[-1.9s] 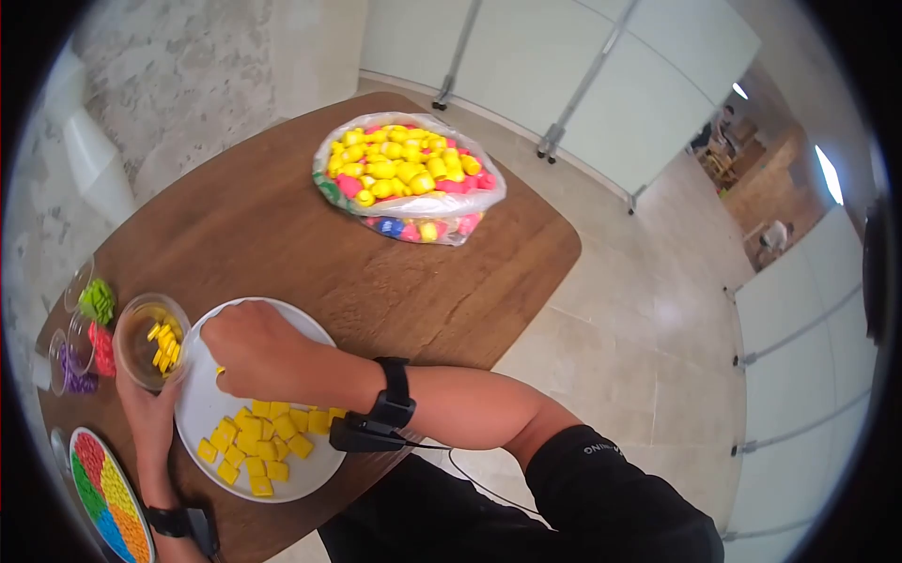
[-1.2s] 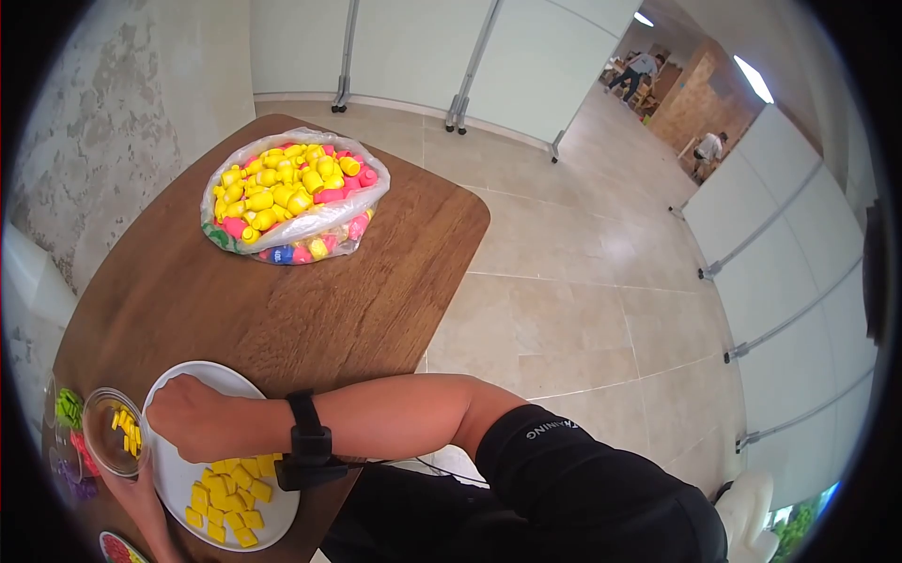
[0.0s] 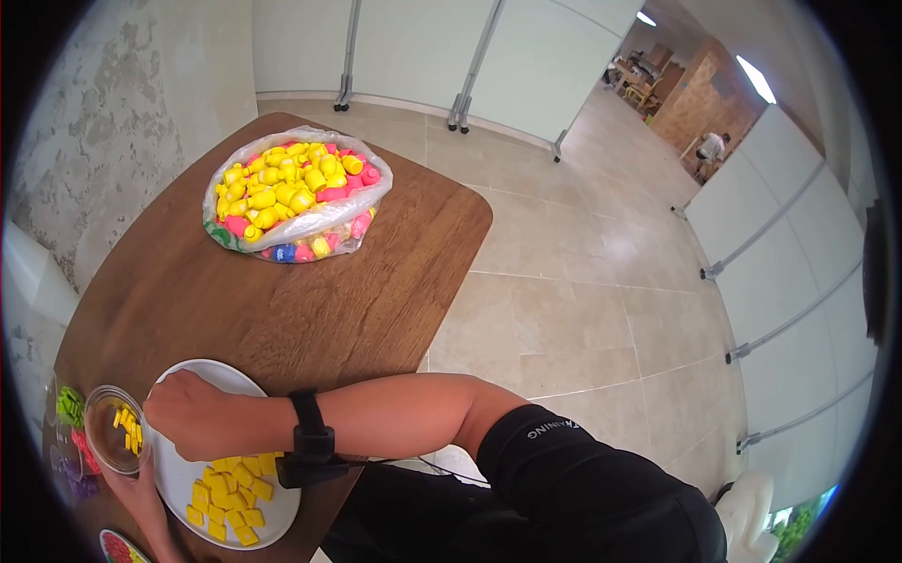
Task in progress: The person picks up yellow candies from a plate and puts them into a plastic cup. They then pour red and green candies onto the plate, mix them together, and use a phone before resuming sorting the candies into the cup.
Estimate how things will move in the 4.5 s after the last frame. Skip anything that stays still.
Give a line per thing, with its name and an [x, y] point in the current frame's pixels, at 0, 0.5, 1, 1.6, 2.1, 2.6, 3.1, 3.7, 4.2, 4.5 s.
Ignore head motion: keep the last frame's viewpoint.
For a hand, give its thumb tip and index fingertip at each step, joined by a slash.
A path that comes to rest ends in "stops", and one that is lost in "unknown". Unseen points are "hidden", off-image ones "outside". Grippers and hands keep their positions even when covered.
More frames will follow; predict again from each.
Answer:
yellow square candy: hidden hidden [170, 432] [158, 445] [153, 448] [148, 448] [142, 442] [139, 451] hidden hidden
right hand: [187, 431]/[173, 423] [188, 433]/[175, 426] [172, 439]/[175, 423] [164, 453]/[161, 443] [159, 455]/[155, 447] [154, 454]/[147, 443] [151, 446]/[142, 436] [147, 451]/[131, 429] [188, 468]/[185, 448] [206, 498]/[186, 477]

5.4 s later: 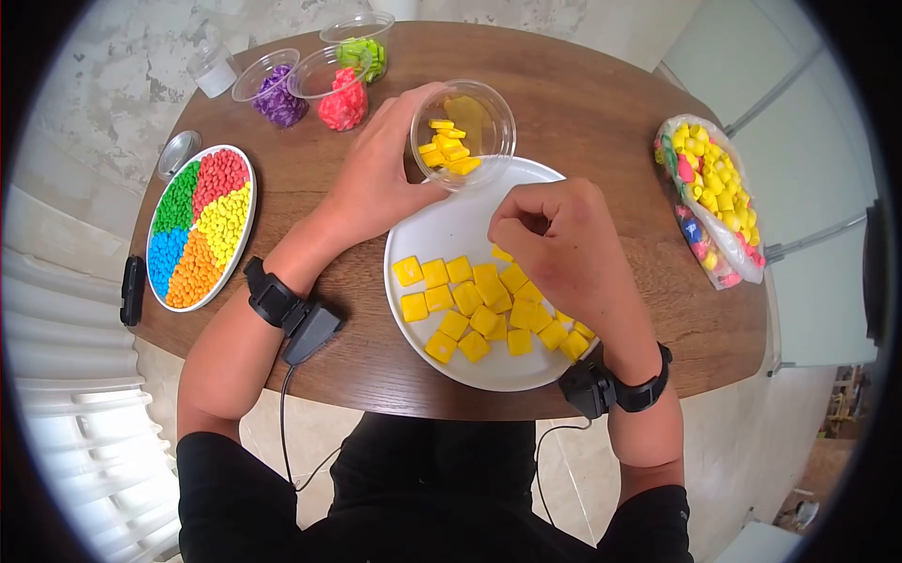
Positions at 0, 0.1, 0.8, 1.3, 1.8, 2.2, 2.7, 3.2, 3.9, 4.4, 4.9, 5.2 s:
yellow square candy: [459, 269] [459, 269] [459, 269] [457, 267] [467, 268] [485, 218] [493, 243] hidden hidden hidden hidden hidden
right hand: [503, 233]/[506, 236] [506, 234]/[504, 233] [482, 250]/[486, 236] [466, 275]/[472, 262] [474, 274]/[482, 266] [487, 229]/[490, 220] [485, 216]/[508, 237] [482, 228]/[481, 211] [497, 266]/[504, 260] [506, 250]/[505, 217] [500, 252]/[504, 225] [483, 267]/[490, 207]

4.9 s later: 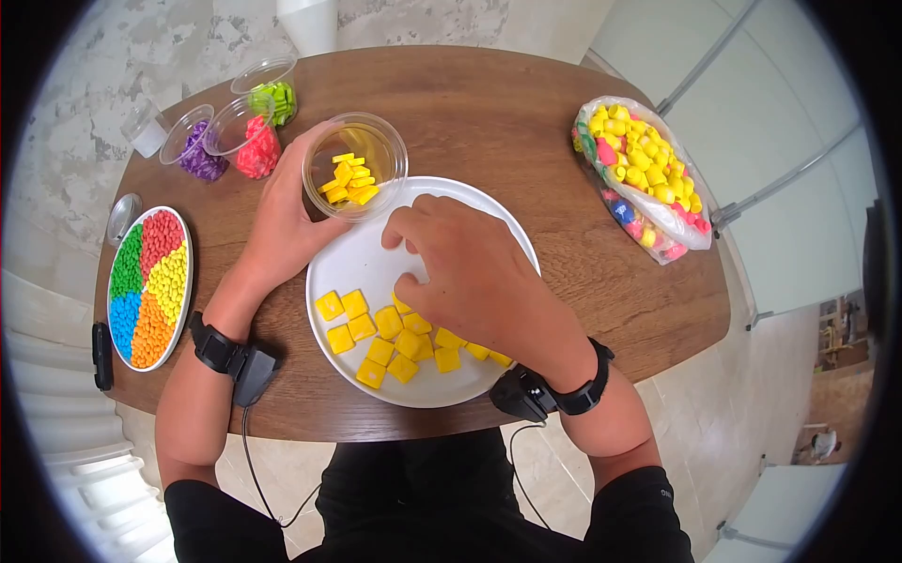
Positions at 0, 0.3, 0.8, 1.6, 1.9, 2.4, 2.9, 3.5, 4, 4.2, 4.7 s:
yellow square candy: [402, 298] [402, 298] [402, 298] [402, 298] [402, 298] [405, 296] [403, 281] [411, 273] [421, 307] [421, 310] [338, 176]
right hand: [406, 275]/[406, 248] [391, 292]/[389, 234] [404, 271]/[413, 268] [396, 280]/[404, 279] [402, 288]/[405, 284] [418, 298]/[418, 284] [411, 289]/[419, 275] [403, 284]/[423, 267] [417, 314]/[446, 299] [420, 314]/[449, 300] [402, 217]/[415, 220]

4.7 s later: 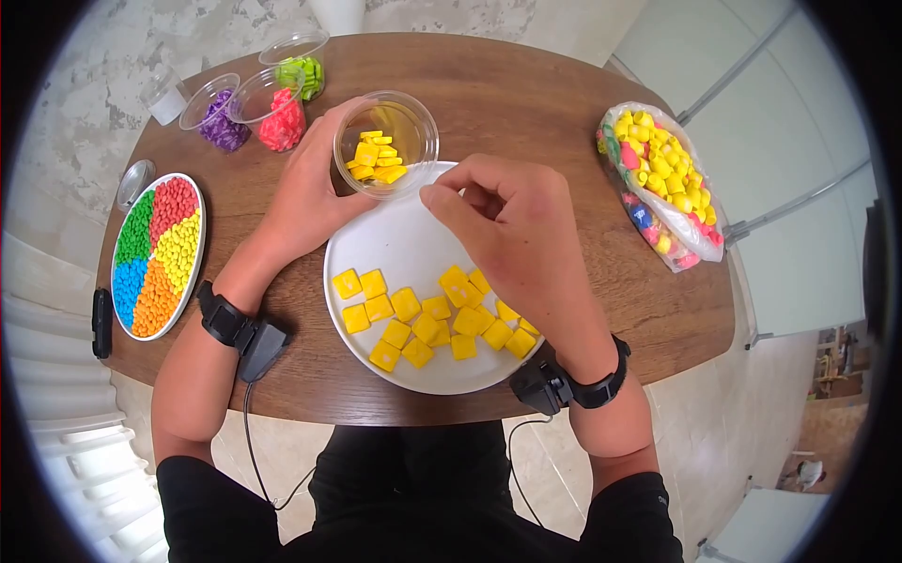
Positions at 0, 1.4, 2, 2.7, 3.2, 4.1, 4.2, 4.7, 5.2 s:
yellow square candy: [454, 280] [455, 260] [363, 155] hidden hidden hidden hidden hidden hidden
yellow square candy: [464, 293] [464, 293] [464, 293] [453, 275] [455, 260] [382, 135] [381, 129] hidden hidden
yellow square candy: [481, 280] [481, 280] [481, 280] hidden hidden hidden hidden [495, 258] [479, 263]
right hand: [436, 197]/[447, 203] [448, 273]/[476, 268] [450, 204]/[463, 208] [460, 286]/[481, 275] [468, 266]/[488, 258] [423, 203]/[455, 210] [437, 216]/[466, 219] [502, 270]/[510, 251] [479, 271]/[487, 258]

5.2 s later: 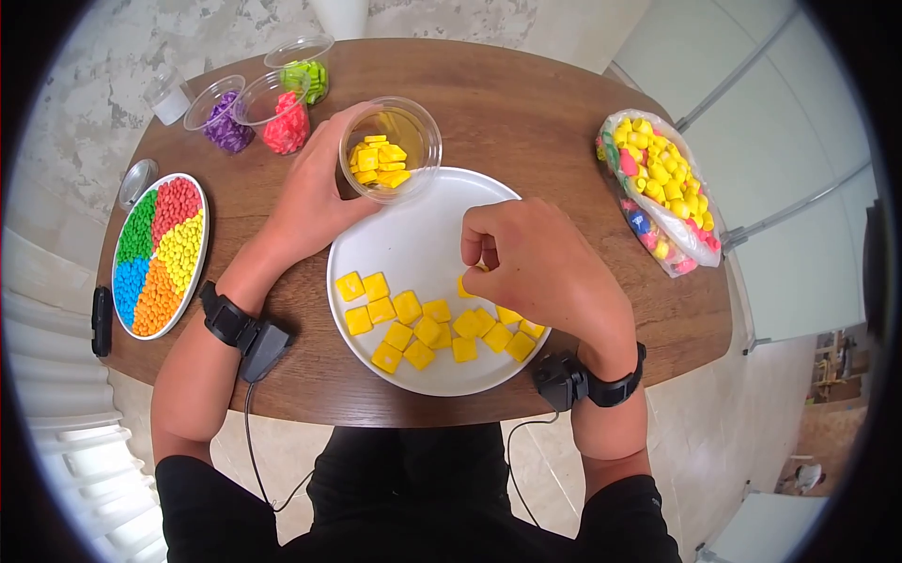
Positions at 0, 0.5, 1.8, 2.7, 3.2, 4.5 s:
yellow square candy: [482, 266] [398, 152] hidden hidden hidden hidden
yellow square candy: [467, 286] [467, 286] [410, 159] stops
yellow square candy: [437, 311] [437, 311] [437, 311] [437, 309] [454, 280] hidden
yellow square candy: [407, 307] [407, 307] [407, 307] [407, 307] [407, 307] [431, 296]
right hand: [480, 274]/[489, 262] [459, 205]/[454, 191] [428, 221]/[444, 218] [448, 311]/[449, 295] [447, 292]/[485, 284] [431, 310]/[455, 298]

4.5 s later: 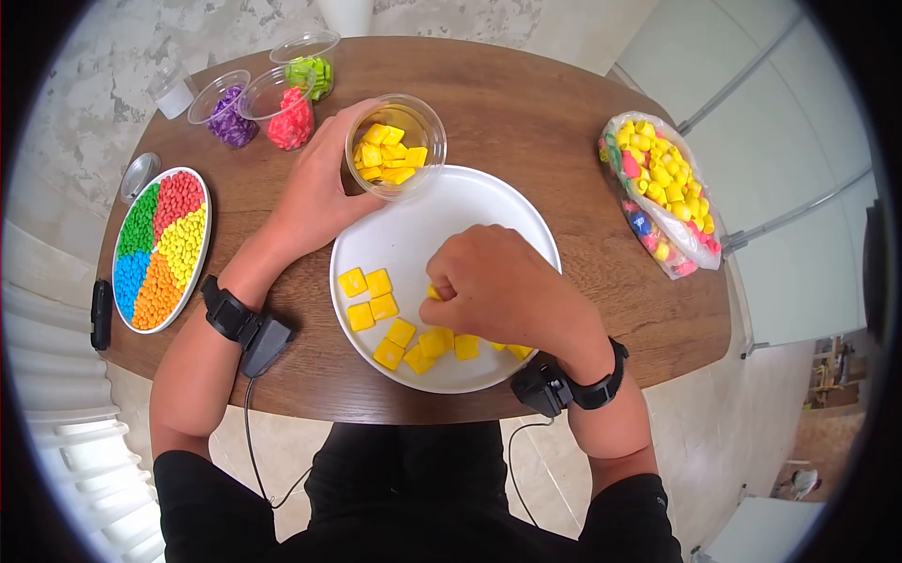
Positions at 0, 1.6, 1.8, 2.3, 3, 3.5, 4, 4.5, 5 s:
yellow square candy: [378, 283] [414, 288] [432, 253] hidden hidden hidden hidden hidden hidden
yellow square candy: [383, 307] [383, 307] [383, 307] [383, 307] [416, 272] hidden hidden hidden hidden
yellow square candy: [352, 281] [352, 281] [352, 281] [352, 281] [352, 281] [352, 281] [352, 281] [389, 286] [420, 245]
right hand: [434, 307]/[458, 295] [413, 303]/[433, 290] [419, 268]/[450, 271] [401, 289]/[401, 268] [415, 282]/[431, 269] [434, 185]/[440, 160] [375, 296]/[354, 271] [395, 292]/[401, 276] [421, 255]/[434, 241]

